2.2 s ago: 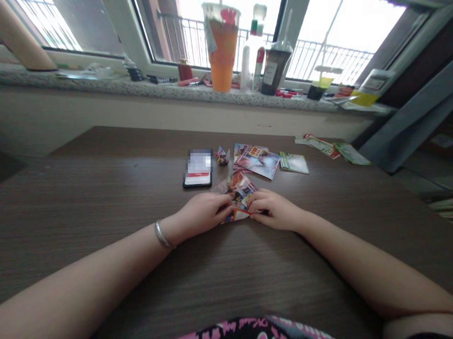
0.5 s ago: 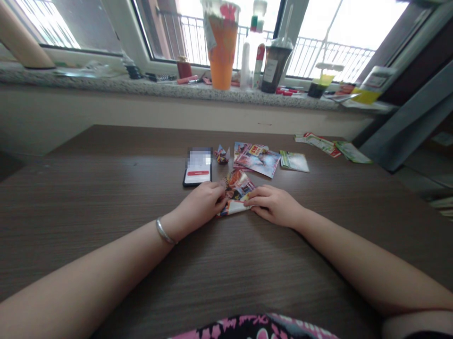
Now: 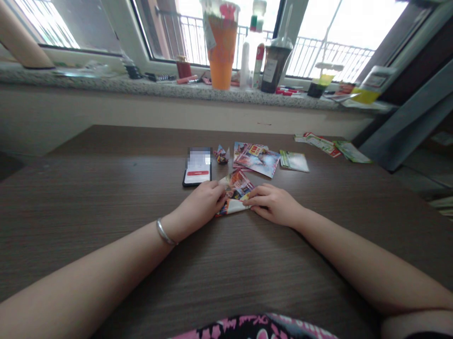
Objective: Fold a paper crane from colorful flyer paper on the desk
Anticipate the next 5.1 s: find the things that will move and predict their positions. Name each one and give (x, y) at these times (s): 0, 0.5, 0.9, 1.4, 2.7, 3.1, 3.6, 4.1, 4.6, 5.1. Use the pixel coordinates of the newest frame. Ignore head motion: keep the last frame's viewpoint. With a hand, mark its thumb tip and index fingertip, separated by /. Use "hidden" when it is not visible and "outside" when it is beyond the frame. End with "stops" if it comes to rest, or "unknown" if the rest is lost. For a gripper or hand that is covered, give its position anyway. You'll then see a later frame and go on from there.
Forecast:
left hand: (227, 195)/(225, 197) (230, 200)/(234, 199) (230, 206)/(233, 199) (229, 207)/(232, 201) (235, 210)/(242, 200) (236, 212)/(245, 201) (237, 215)/(246, 202) (238, 219)/(249, 204) (238, 220)/(248, 205) (237, 219)/(245, 208)
right hand: (252, 208)/(243, 207) (253, 204)/(245, 201) (254, 203)/(245, 199) (254, 202)/(251, 202) (254, 203)/(250, 201) (254, 203)/(251, 202) (254, 203)/(251, 201) (253, 206)/(246, 205) (253, 206)/(246, 205) (251, 211)/(245, 212)

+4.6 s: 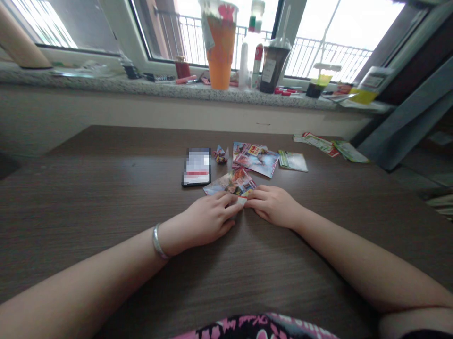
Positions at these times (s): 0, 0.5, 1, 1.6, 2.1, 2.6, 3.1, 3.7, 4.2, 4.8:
left hand: (236, 221)/(246, 206) (235, 220)/(243, 210) (234, 222)/(241, 212) (234, 222)/(242, 211) (234, 221)/(243, 211) (235, 221)/(243, 211) (233, 221)/(241, 211) (234, 221)/(242, 211) (236, 219)/(243, 209) (225, 212)/(233, 213)
right hand: (251, 208)/(244, 207) (249, 212)/(243, 214) (248, 215)/(244, 215) (253, 212)/(249, 214) (262, 208)/(253, 212) (266, 207)/(261, 210) (269, 207)/(267, 210) (260, 194)/(256, 192) (252, 200)/(248, 196) (253, 200)/(250, 194)

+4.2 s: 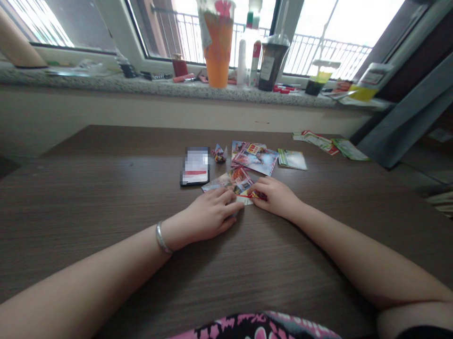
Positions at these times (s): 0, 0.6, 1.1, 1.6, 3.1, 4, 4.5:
colorful folded flyer paper: (238, 186) (238, 189) (237, 190) (237, 190) (240, 204) (237, 196) (237, 194)
left hand: (236, 218)/(243, 208) (225, 211)/(232, 212) (211, 210)/(222, 219) (215, 211)/(219, 214) (230, 205)/(230, 195) (238, 222)/(237, 195) (225, 209)/(232, 193)
right hand: (252, 198)/(248, 194) (253, 198)/(250, 192) (254, 198)/(250, 193) (255, 198)/(251, 194) (255, 215)/(243, 205) (254, 214)/(241, 198) (253, 210)/(243, 204)

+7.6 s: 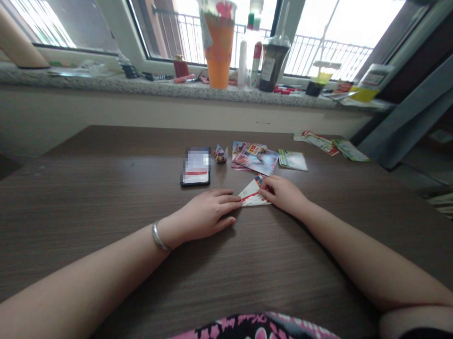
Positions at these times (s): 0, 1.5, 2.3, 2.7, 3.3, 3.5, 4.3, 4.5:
left hand: (235, 219)/(245, 205) (237, 215)/(241, 210) (231, 211)/(230, 214) (227, 213)/(224, 217) (232, 222)/(247, 203) (232, 223)/(247, 206) (233, 222)/(248, 211) (233, 222)/(247, 212)
right hand: (260, 191)/(263, 193) (249, 197)/(254, 198) (249, 197)/(255, 198) (249, 198)/(255, 200) (250, 198)/(255, 199) (249, 198)/(253, 198) (249, 207)/(245, 210) (249, 208)/(245, 212)

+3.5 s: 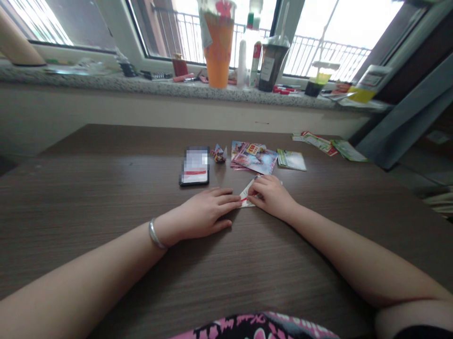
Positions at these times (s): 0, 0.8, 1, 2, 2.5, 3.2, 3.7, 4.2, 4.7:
left hand: (231, 222)/(245, 205) (231, 221)/(246, 210) (231, 221)/(245, 211) (230, 221)/(238, 218) (226, 212)/(231, 212) (227, 215)/(235, 213) (227, 213)/(234, 211) (228, 214)/(240, 209) (227, 215)/(241, 210)
right hand: (247, 197)/(251, 197) (247, 206)/(243, 209) (247, 207)/(243, 211) (253, 207)/(249, 210) (249, 213)/(243, 213) (253, 208)/(251, 212) (249, 208)/(245, 210) (249, 208)/(248, 210) (255, 209)/(254, 212)

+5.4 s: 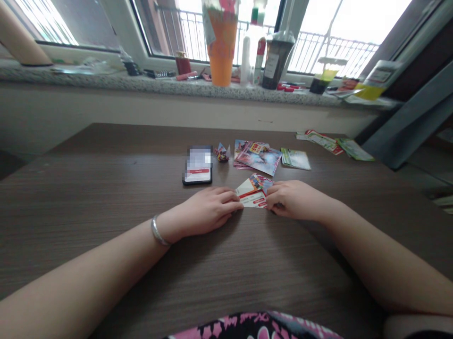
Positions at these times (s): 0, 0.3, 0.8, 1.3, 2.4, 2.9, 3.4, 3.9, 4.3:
colorful folded flyer paper: (254, 191) (254, 191) (255, 191) (250, 189) (248, 202) (248, 203) (248, 203) (249, 204) (250, 206)
left hand: (232, 213)/(245, 209) (232, 213)/(244, 209) (232, 212)/(243, 208) (232, 213)/(238, 212) (242, 218)/(244, 217) (241, 223)/(246, 208) (240, 222)/(247, 207) (238, 214)/(244, 202) (240, 213)/(251, 202)
right hand: (274, 208)/(273, 212) (277, 208)/(277, 212) (280, 207)/(279, 210) (256, 199)/(258, 195) (256, 195)/(254, 187) (256, 199)/(251, 189) (261, 187)/(255, 192) (259, 206)/(261, 201) (253, 212)/(243, 187)

